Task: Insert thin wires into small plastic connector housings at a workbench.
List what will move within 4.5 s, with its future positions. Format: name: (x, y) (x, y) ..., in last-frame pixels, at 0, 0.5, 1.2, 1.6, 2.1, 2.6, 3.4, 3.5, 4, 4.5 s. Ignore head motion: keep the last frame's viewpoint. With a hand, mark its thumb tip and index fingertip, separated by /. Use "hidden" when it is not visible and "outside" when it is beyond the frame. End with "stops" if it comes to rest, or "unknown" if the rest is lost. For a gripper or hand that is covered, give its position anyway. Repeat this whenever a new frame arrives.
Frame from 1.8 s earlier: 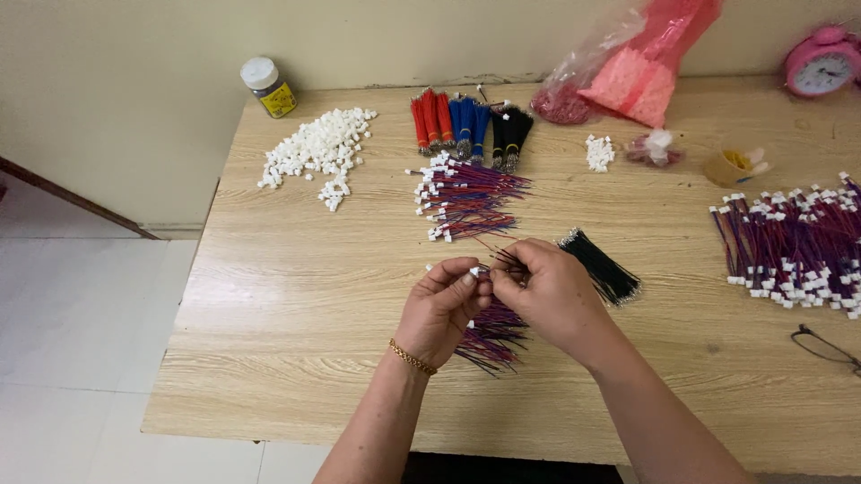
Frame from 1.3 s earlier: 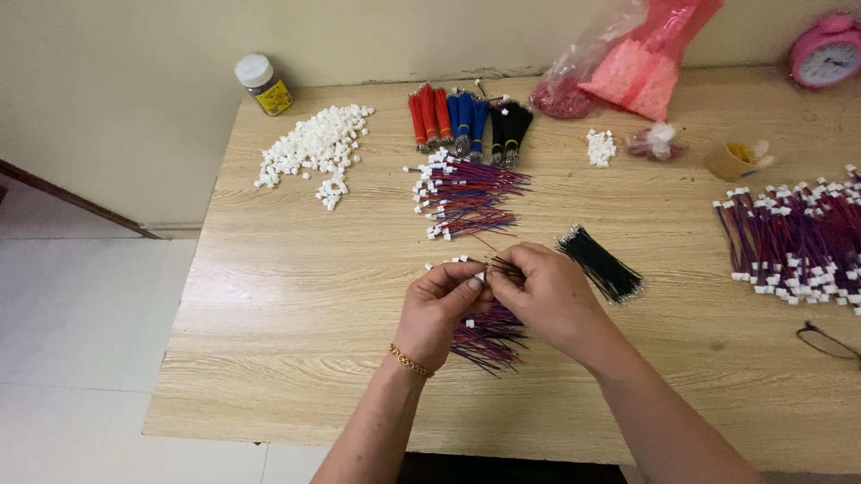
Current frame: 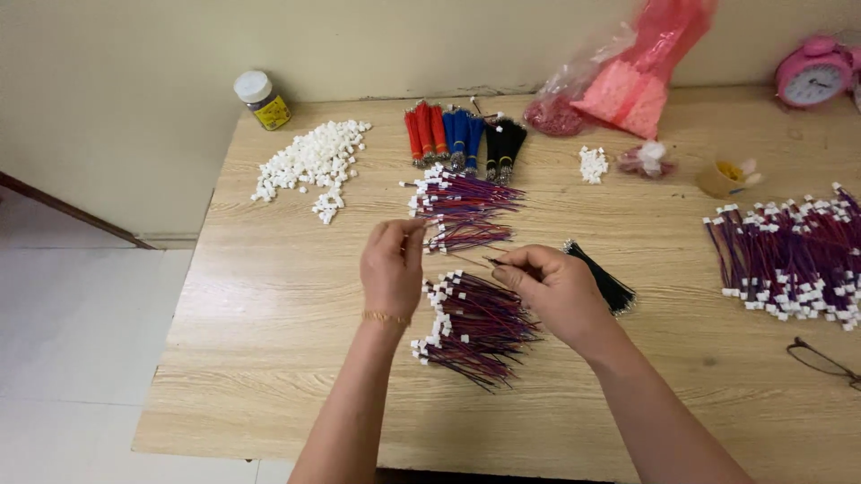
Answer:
white connector with red and blue wires: (428, 226) (479, 276) (483, 284) (476, 284) (480, 286) (480, 287) (480, 290) (480, 290) (469, 263) (469, 263)
white connector with red and blue wires: hidden hidden hidden hidden hidden hidden hidden hidden (412, 224) (399, 239)
few thin black wires: (500, 265) (498, 280) (507, 275) (514, 281) (516, 285) (509, 285) (498, 291) (498, 292) (510, 273) (516, 263)
left hand: (421, 232)/(425, 228) (477, 278)/(479, 268) (479, 286)/(487, 284) (466, 280)/(474, 275) (468, 280)/(475, 277) (469, 282)/(475, 279) (471, 289)/(477, 287) (475, 291)/(478, 289) (409, 235)/(409, 222) (396, 248)/(395, 237)
right hand: (502, 269)/(500, 263) (492, 283)/(489, 278) (502, 284)/(500, 277) (494, 288)/(496, 285) (496, 289)/(499, 290) (495, 289)/(500, 291) (486, 294)/(491, 295) (487, 295)/(490, 297) (510, 284)/(503, 288) (504, 274)/(503, 272)

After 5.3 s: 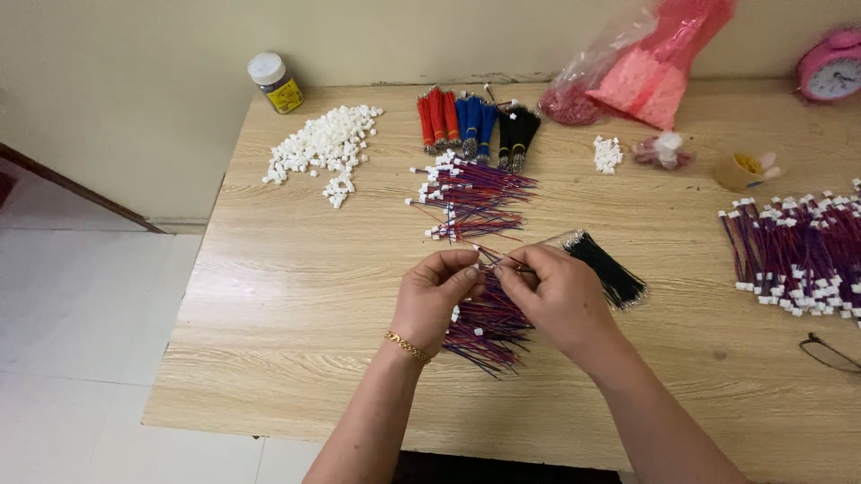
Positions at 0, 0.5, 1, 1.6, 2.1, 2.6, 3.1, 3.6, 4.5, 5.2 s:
white connector with red and blue wires: (408, 202) (408, 202) (408, 202) (408, 202) (416, 206) (448, 242) (481, 274) (481, 278) (489, 280) hidden
few thin black wires: (515, 266) (514, 265) (514, 267) (516, 253) (518, 243) (499, 263) (513, 258) (505, 274) hidden hidden
left hand: (474, 271)/(475, 257) (477, 274)/(478, 257) (479, 277)/(477, 260) (457, 254)/(455, 238) (413, 212)/(416, 206) (440, 256)/(443, 241) (474, 275)/(477, 263) (477, 280)/(478, 263) (485, 286)/(482, 266) (451, 286)/(452, 266)
right hand: (501, 270)/(503, 268) (502, 270)/(503, 273) (503, 271)/(503, 277) (498, 280)/(505, 288) (513, 260)/(516, 258) (499, 267)/(494, 263) (498, 275)/(502, 275) (497, 278)/(502, 279) (499, 283)/(503, 286) (588, 255)/(602, 248)

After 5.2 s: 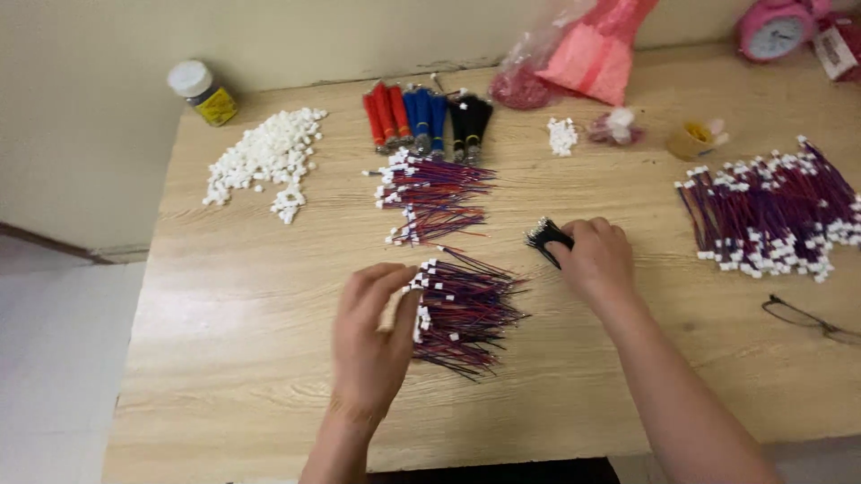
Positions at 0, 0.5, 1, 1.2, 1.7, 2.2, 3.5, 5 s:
white connector with red and blue wires: hidden hidden hidden hidden hidden hidden (398, 238) (452, 269)
small bunch of black wires: hidden (568, 218) (574, 205) (586, 197) (575, 197) (524, 232) (430, 305) (485, 255)
pile of wired white connectors: (460, 315) (460, 315) (460, 315) (460, 315) (460, 315) (460, 315) (442, 351) (457, 354)
right hand: (551, 242)/(564, 232) (572, 223)/(577, 222) (583, 196)/(580, 195) (600, 182)/(584, 201) (577, 205)/(565, 204) (528, 239)/(519, 247) (430, 311)/(431, 299) (465, 265)/(467, 266)

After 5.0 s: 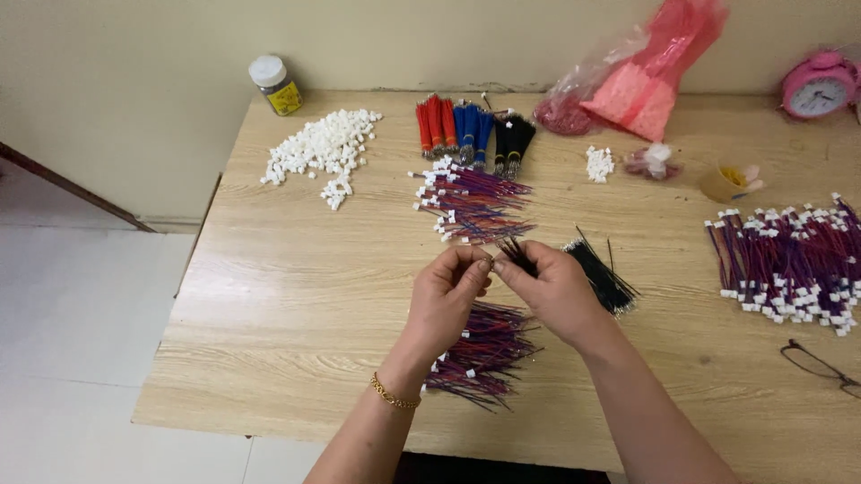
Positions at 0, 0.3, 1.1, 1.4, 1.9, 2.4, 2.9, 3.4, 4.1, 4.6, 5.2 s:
white connector with red and blue wires: (488, 262) (481, 272) (489, 285) (489, 283) (486, 284) (477, 284) (448, 289) (443, 285) (443, 285) hidden hidden
white connector with red and blue wires: hidden hidden hidden hidden hidden hidden hidden (452, 236) (455, 192) (486, 255) (490, 258)
small bunch of black wires: (518, 257) (521, 265) (518, 274) (514, 273) (506, 271) (493, 274) (543, 245) (518, 259) (525, 254) (519, 257) (518, 253)
left hand: (482, 262)/(485, 256) (473, 269)/(478, 260) (475, 277)/(483, 268) (476, 278)/(482, 270) (476, 278)/(482, 270) (466, 278)/(473, 272) (444, 288)/(448, 282) (454, 242)/(446, 233) (452, 202)/(453, 194) (478, 260)/(481, 250) (487, 259)/(489, 257)
right hand: (498, 263)/(499, 265) (502, 272)/(507, 269) (502, 280)/(507, 279) (502, 280)/(507, 277) (496, 279)/(500, 277) (484, 281)/(490, 277) (529, 249)/(524, 258) (518, 262)/(515, 269) (517, 264)/(513, 260) (508, 266)/(503, 260) (502, 261)/(498, 251)

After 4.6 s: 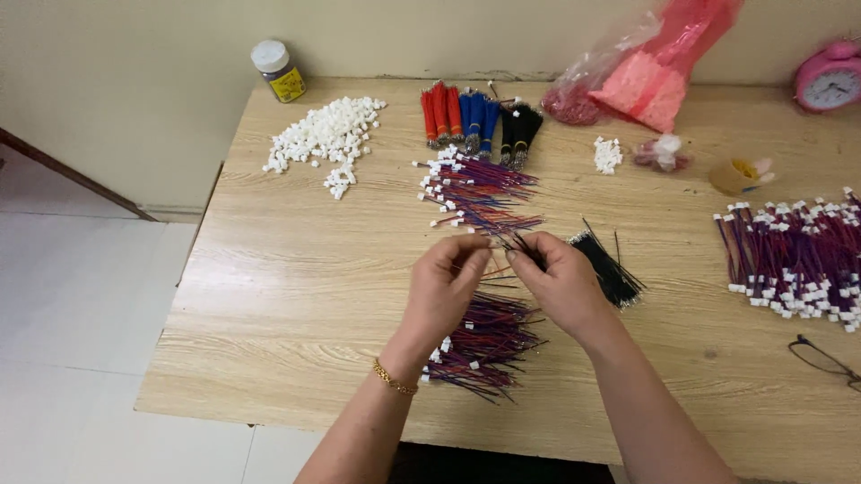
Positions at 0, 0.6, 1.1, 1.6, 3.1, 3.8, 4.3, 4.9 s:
white connector with red and blue wires: (491, 246) (495, 249) (487, 244) (486, 252) (489, 257) (454, 280) hidden hidden
white connector with red and blue wires: hidden hidden hidden hidden hidden hidden (474, 236) (470, 190)
small bunch of black wires: (525, 249) (524, 244) (525, 241) (520, 248) (511, 248) (553, 213) (522, 244) (517, 246)
left hand: (483, 251)/(486, 241) (492, 250)/(494, 248) (482, 248)/(485, 235) (482, 254)/(488, 241) (486, 257)/(491, 246) (456, 255)/(458, 247) (479, 243)/(475, 231) (473, 200)/(471, 196)
right hand: (513, 257)/(509, 251) (507, 252)/(503, 241) (512, 242)/(510, 236) (506, 250)/(507, 244) (498, 250)/(501, 248) (554, 221)/(550, 226) (526, 250)/(523, 247) (512, 252)/(511, 245)

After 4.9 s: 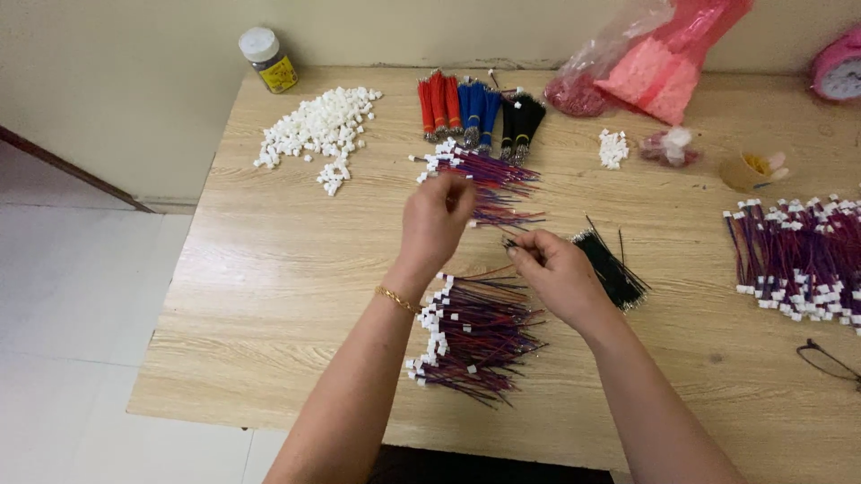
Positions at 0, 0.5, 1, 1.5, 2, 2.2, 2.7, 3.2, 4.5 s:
white connector with red and blue wires: (470, 188) (492, 234) (489, 244) (489, 248) (489, 247) (489, 248) (492, 244) (468, 271) hidden
small bunch of black wires: (518, 247) (520, 241) (524, 241) (524, 244) (520, 244) (520, 241) (519, 244) (567, 197) (521, 233)
left hand: (473, 200)/(470, 195) (488, 236)/(488, 226) (484, 242)/(490, 239) (481, 239)/(489, 238) (479, 236)/(488, 236) (478, 237)/(488, 237) (483, 238)/(492, 235) (469, 261)/(467, 257) (487, 221)/(492, 210)
right hand: (513, 254)/(512, 246) (513, 246)/(511, 240) (510, 251)/(507, 245) (506, 248)/(509, 246) (501, 252)/(509, 246) (502, 249)/(509, 243) (497, 246)/(503, 243) (547, 200)/(546, 219) (518, 240)/(516, 234)

